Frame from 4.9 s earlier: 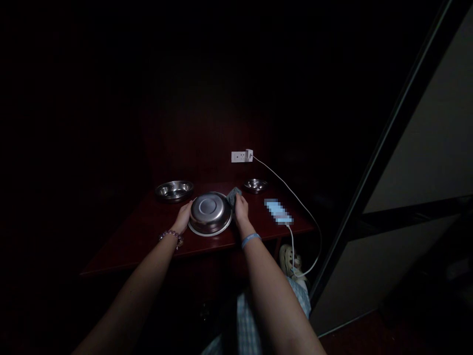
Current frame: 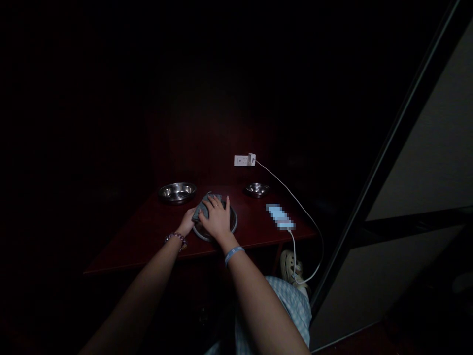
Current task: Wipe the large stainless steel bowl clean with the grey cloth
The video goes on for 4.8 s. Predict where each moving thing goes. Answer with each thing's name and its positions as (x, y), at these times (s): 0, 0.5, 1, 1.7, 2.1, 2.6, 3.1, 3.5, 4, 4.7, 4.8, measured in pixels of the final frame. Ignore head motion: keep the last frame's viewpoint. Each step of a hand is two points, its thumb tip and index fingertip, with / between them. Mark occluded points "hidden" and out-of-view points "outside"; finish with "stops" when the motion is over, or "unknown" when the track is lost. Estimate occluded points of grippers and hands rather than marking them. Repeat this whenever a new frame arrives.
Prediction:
large stainless steel bowl: (214, 218) (213, 220) (212, 219) (209, 214) (209, 213) (211, 211) (209, 209) stops
grey cloth: (206, 207) (213, 208) (219, 206) (220, 206) (219, 205) (216, 206) (205, 210) (199, 214) (206, 206) (211, 205) (214, 204)
left hand: (203, 208)/(202, 211) (202, 203)/(203, 211) (200, 203)/(201, 210) (192, 201)/(197, 205) (192, 200)/(198, 204) (194, 199)/(200, 202) unknown
right hand: (199, 210)/(202, 201) (218, 203)/(220, 198) (222, 203)/(225, 199) (219, 205)/(226, 198) (218, 205)/(226, 199) (214, 209)/(223, 199) (198, 222)/(201, 203) (197, 225)/(192, 214) (206, 217)/(200, 205) (219, 209)/(211, 195) (222, 209)/(213, 194)

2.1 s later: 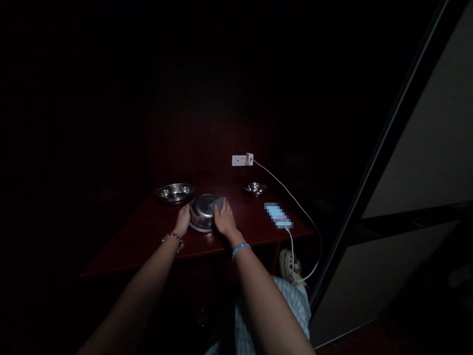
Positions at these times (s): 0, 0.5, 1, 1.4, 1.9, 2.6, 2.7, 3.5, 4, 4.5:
large stainless steel bowl: (207, 213) (209, 211) (207, 209) (205, 208) (207, 207) (207, 206) (208, 206) (224, 194) (211, 205) (205, 200)
grey cloth: (217, 205) (214, 206) (203, 210) (197, 214) (204, 206) (209, 205) (211, 204) (243, 199) (230, 205) (218, 210)
right hand: (216, 205)/(224, 198) (212, 209)/(220, 199) (196, 222)/(199, 203) (195, 225)/(190, 214) (204, 217)/(197, 205) (216, 209)/(209, 195) (220, 208)/(211, 194) (239, 199)/(241, 195) (227, 206)/(230, 201) (217, 206)/(222, 208)

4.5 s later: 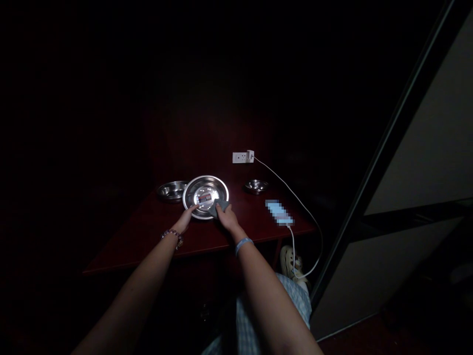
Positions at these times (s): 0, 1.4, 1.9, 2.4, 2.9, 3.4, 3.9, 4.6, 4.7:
large stainless steel bowl: (205, 197) (211, 206) (210, 205) (214, 196) (209, 195) (213, 202) (212, 205) stops
grey cloth: (219, 207) (232, 205) (227, 207) (225, 208) (218, 209) (230, 205) stops
right hand: (217, 203)/(223, 206) (227, 203)/(233, 203) (224, 204)/(224, 209) (222, 203)/(217, 209) (217, 204)/(213, 208) (229, 201)/(229, 205) (227, 203)/(226, 207) stops

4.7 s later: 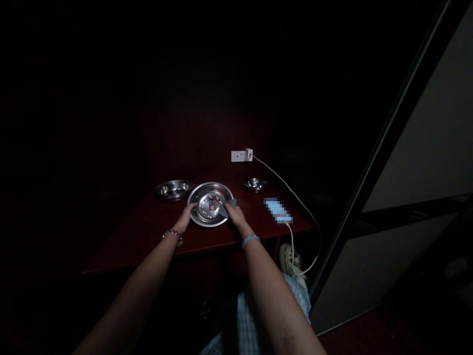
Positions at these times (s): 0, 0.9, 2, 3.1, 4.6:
left hand: (196, 202)/(198, 203) (196, 201)/(200, 202) (196, 200)/(200, 201) (195, 198)/(200, 197) (188, 196)/(195, 191)
right hand: (225, 203)/(223, 206) (225, 204)/(223, 207) (224, 204)/(224, 208) (224, 203)/(223, 207) (229, 200)/(236, 196)

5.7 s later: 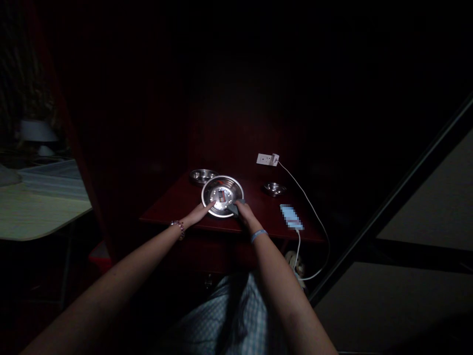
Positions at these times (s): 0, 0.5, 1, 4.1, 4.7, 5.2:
left hand: (214, 198)/(216, 196) (215, 211)/(214, 208) (215, 211)/(215, 206) (212, 213)/(213, 207) (212, 214)/(213, 208) unknown

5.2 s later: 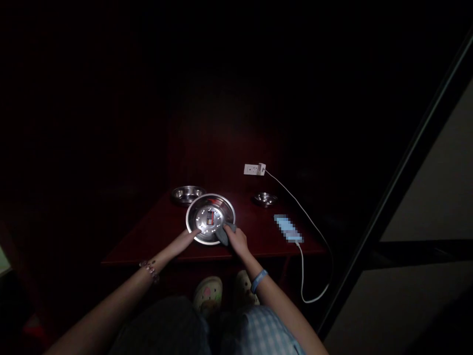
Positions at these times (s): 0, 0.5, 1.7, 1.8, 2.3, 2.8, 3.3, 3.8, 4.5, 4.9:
large stainless steel bowl: (211, 218) (220, 206) (219, 213) (219, 214) (215, 212) (218, 214) (224, 211) (215, 207) (219, 210) (219, 213)
grey cloth: (225, 233) (228, 221) (230, 230) (230, 231) (228, 229) (230, 231) (234, 229) (231, 229) (226, 230) (227, 232)
right hand: (224, 222)/(223, 230) (229, 212)/(227, 210) (231, 221)/(229, 220) (232, 221)/(230, 222) (230, 220)/(231, 215) (232, 221)/(232, 217) (235, 220)/(234, 218) unknown

